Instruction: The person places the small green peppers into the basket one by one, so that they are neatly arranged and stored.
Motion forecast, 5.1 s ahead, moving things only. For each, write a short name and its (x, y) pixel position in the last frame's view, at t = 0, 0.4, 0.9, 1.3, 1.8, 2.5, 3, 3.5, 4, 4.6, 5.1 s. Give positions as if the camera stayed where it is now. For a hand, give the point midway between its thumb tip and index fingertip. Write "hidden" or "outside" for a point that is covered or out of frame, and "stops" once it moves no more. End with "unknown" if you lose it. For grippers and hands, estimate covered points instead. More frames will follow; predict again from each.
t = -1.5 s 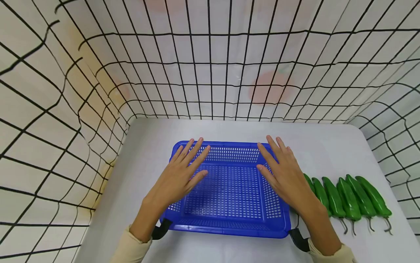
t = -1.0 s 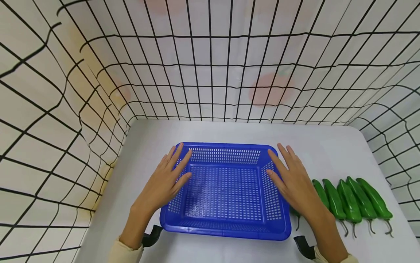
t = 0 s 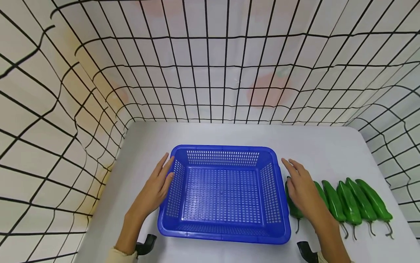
small green pepper: (293, 201) (293, 201) (293, 201) (291, 194) (290, 192) (296, 178) (289, 169) (272, 162) (252, 162) (229, 167) (215, 171)
right hand: (288, 169) (292, 175) (293, 181) (291, 180) (289, 179) (299, 164) (292, 154) (273, 148) (252, 148) (229, 153) (213, 157)

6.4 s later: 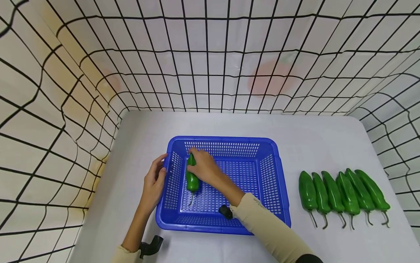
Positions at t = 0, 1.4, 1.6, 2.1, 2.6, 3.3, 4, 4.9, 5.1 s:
right hand: (191, 158) (184, 161) (185, 160) (190, 157) (204, 149) (271, 141) (302, 162) (301, 177) (301, 177)

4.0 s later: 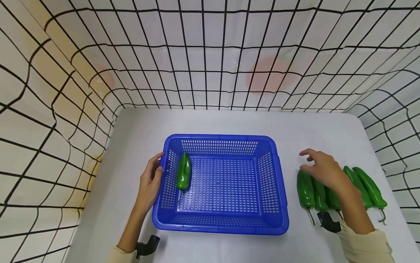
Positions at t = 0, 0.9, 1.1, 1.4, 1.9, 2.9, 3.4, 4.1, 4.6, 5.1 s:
small green pepper: (305, 189) (304, 189) (304, 189) (304, 189) (305, 184) (297, 166) (286, 161) (266, 158) (251, 162) (235, 164)
right hand: (301, 160) (300, 175) (299, 175) (299, 175) (301, 171) (293, 151) (283, 146) (262, 143) (248, 147) (231, 150)

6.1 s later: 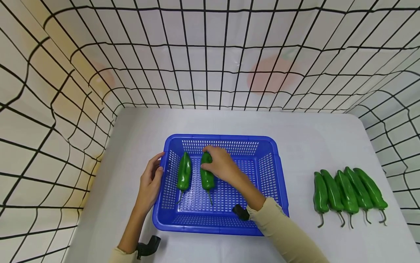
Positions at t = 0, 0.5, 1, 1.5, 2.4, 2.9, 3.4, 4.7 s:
small green pepper: (207, 171) (202, 171) (198, 173) stops
right hand: (204, 158) (200, 159) (195, 161) (194, 161) (199, 158) (210, 155) (237, 149) (316, 167)

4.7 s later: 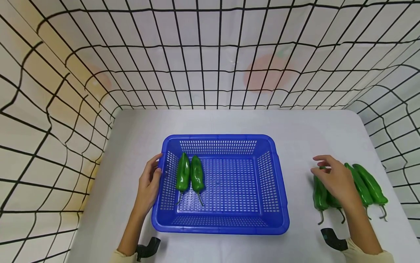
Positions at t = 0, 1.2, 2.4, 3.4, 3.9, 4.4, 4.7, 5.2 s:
small green pepper: (319, 191) (317, 190) (312, 180) (298, 158) (282, 154) (263, 155) (252, 158) (237, 162)
right hand: (314, 164) (316, 177) (312, 167) (300, 143) (283, 139) (263, 141) (251, 144) (235, 149)

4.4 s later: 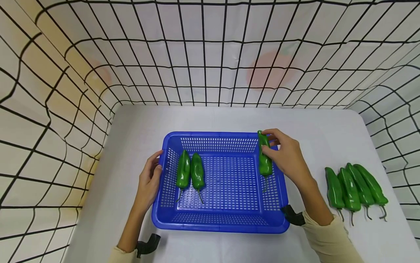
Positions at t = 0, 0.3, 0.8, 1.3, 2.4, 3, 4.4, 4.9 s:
small green pepper: (264, 154) (253, 157) (238, 161) (232, 164) (219, 167) (212, 169) (209, 170) (210, 172)
right hand: (265, 140) (252, 142) (236, 147) (230, 150) (217, 154) (211, 156) (210, 157) (211, 160)

